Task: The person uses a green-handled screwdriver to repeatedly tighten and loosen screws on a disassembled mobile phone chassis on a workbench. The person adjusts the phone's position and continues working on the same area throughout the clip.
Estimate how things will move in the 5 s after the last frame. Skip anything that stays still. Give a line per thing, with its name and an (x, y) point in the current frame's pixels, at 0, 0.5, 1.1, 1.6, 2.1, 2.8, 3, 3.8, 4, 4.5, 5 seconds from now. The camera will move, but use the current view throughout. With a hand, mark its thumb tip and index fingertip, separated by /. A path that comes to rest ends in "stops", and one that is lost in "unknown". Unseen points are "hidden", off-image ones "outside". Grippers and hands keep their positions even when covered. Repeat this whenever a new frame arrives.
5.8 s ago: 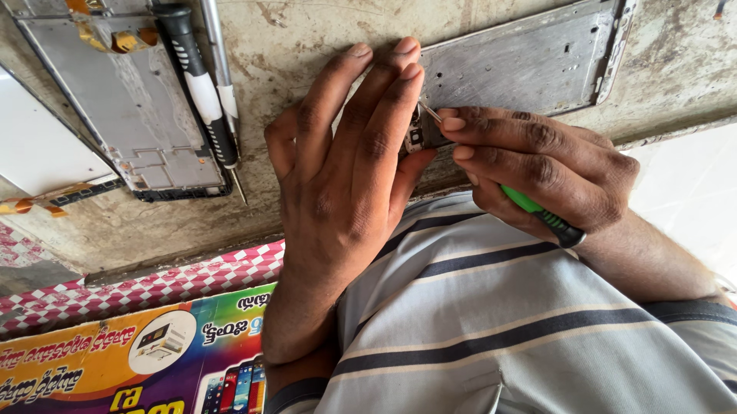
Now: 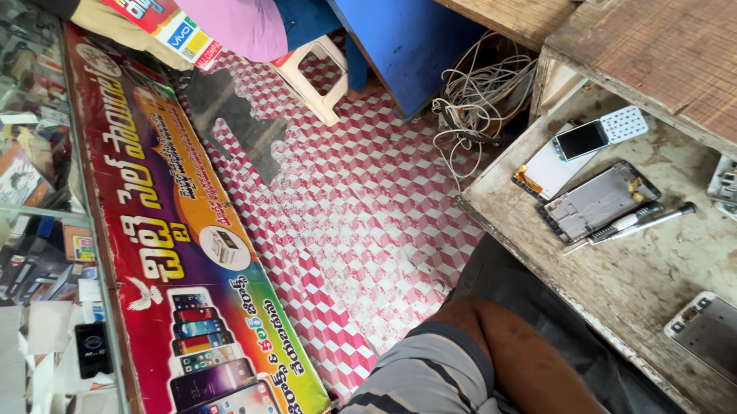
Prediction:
white-edged silver phone chassis: (714, 337) (714, 337) outside outside outside outside outside outside outside outside outside

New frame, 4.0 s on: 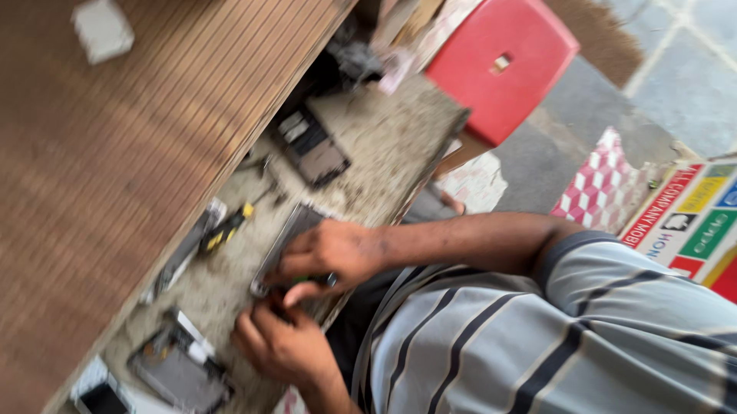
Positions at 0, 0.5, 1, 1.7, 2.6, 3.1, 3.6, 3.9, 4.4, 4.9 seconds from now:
green-handled screwdriver: (304, 279) (300, 264) (297, 261) (301, 254) (300, 265) (269, 243) (224, 273) (224, 274) (224, 269) (223, 263)
white-edged silver phone chassis: (294, 247) (278, 266) (285, 255) (283, 251) (275, 264) (264, 272) (243, 285) (244, 285) stops
left hand: (277, 289)/(271, 302) (258, 307)/(258, 313) (280, 284)/(268, 290) (259, 282)/(256, 286) (305, 301)/(224, 295) (296, 305)/(217, 297) (285, 311)/(210, 299) (286, 311)/(215, 298) stops
right hand: (295, 308)/(268, 285) (297, 288)/(271, 261) (295, 284)/(271, 257) (302, 279)/(273, 252) (287, 273)/(285, 269) (261, 257)/(275, 184) (244, 277)/(193, 258) (244, 278)/(188, 263) (244, 276)/(186, 256) (242, 276)/(183, 249)

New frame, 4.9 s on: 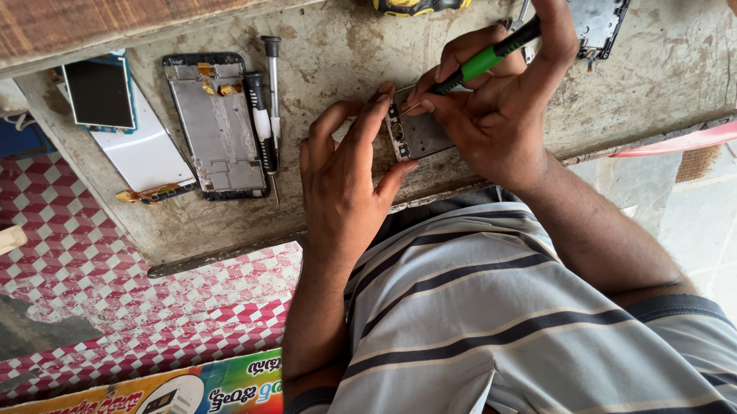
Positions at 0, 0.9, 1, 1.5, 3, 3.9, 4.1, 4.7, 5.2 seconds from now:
green-handled screwdriver: (476, 67) (480, 51) (484, 48) (478, 42) (488, 15) (497, 54) (500, 71) stops
white-edged silver phone chassis: (456, 110) (461, 97) (462, 96) (457, 90) (464, 66) (476, 80) (479, 92) (477, 97) (475, 98)
left hand: (417, 170)/(386, 98) (422, 162)/(391, 87) (421, 162)/(392, 87) (419, 156)/(389, 80) (424, 141)/(392, 60) (432, 154)/(403, 71) (433, 159)/(405, 80) stops
right hand: (429, 96)/outside (433, 83)/outside (435, 82)/outside (430, 80)/outside (439, 61)/outside (442, 84)/outside (448, 91)/(537, 14) (451, 94)/(531, 32) (447, 92)/(532, 20)

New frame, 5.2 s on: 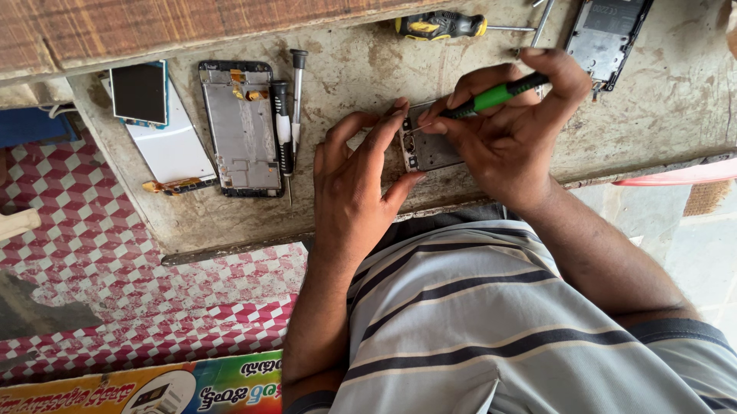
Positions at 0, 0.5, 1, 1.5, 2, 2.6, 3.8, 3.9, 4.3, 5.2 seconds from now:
green-handled screwdriver: (487, 100) (480, 97) (481, 97) (484, 97) (482, 104) (480, 100) (538, 88) (540, 88) (544, 87) (526, 91)
white-edged silver phone chassis: (466, 127) (465, 130) (468, 130) (470, 129) (470, 132) (468, 133) (494, 138) (496, 136) (501, 132) (489, 137)
left hand: (425, 181)/(401, 108) (424, 182)/(401, 112) (427, 182)/(404, 115) (426, 183)/(404, 114) (429, 183)/(406, 115) (425, 183)/(401, 116) (428, 150)/(424, 140) (430, 147)/(425, 138) (431, 141)/(426, 135) (335, 176)/(319, 186)
right hand: (442, 118)/(516, 64) (440, 117)/(511, 62) (442, 118)/(516, 58) (441, 119)/(518, 58) (439, 123)/(522, 59) (441, 123)/(519, 54) (481, 105)/(606, 45) (484, 105)/(612, 44) (488, 103)/(613, 38) (476, 105)/(590, 48)

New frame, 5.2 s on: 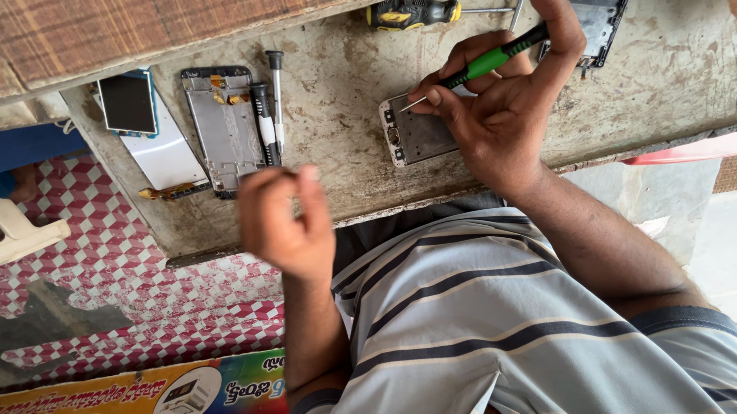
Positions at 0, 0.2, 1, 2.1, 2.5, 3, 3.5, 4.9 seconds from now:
green-handled screwdriver: (481, 66) (481, 69) (470, 72) (485, 66) (475, 69) (468, 97) (459, 175) (444, 188)
white-edged silver phone chassis: (449, 117) (447, 121) (428, 123) (447, 115) (443, 117) (448, 109) (444, 99) (442, 92)
left hand: (303, 167)/(290, 179) (305, 185)/(293, 186) (377, 139)/(368, 131) (358, 156)/(355, 162) (358, 144)/(338, 118) (411, 177)/(375, 98) (406, 163)/(374, 93) (401, 147)/(377, 103)
right hand: (439, 86)/(533, 13) (440, 88)/(545, 12) (436, 85)/(540, 1) (441, 89)/(532, 12) (436, 92)/outside (437, 112)/(513, 58) (438, 175)/(479, 147) (413, 175)/(428, 165)

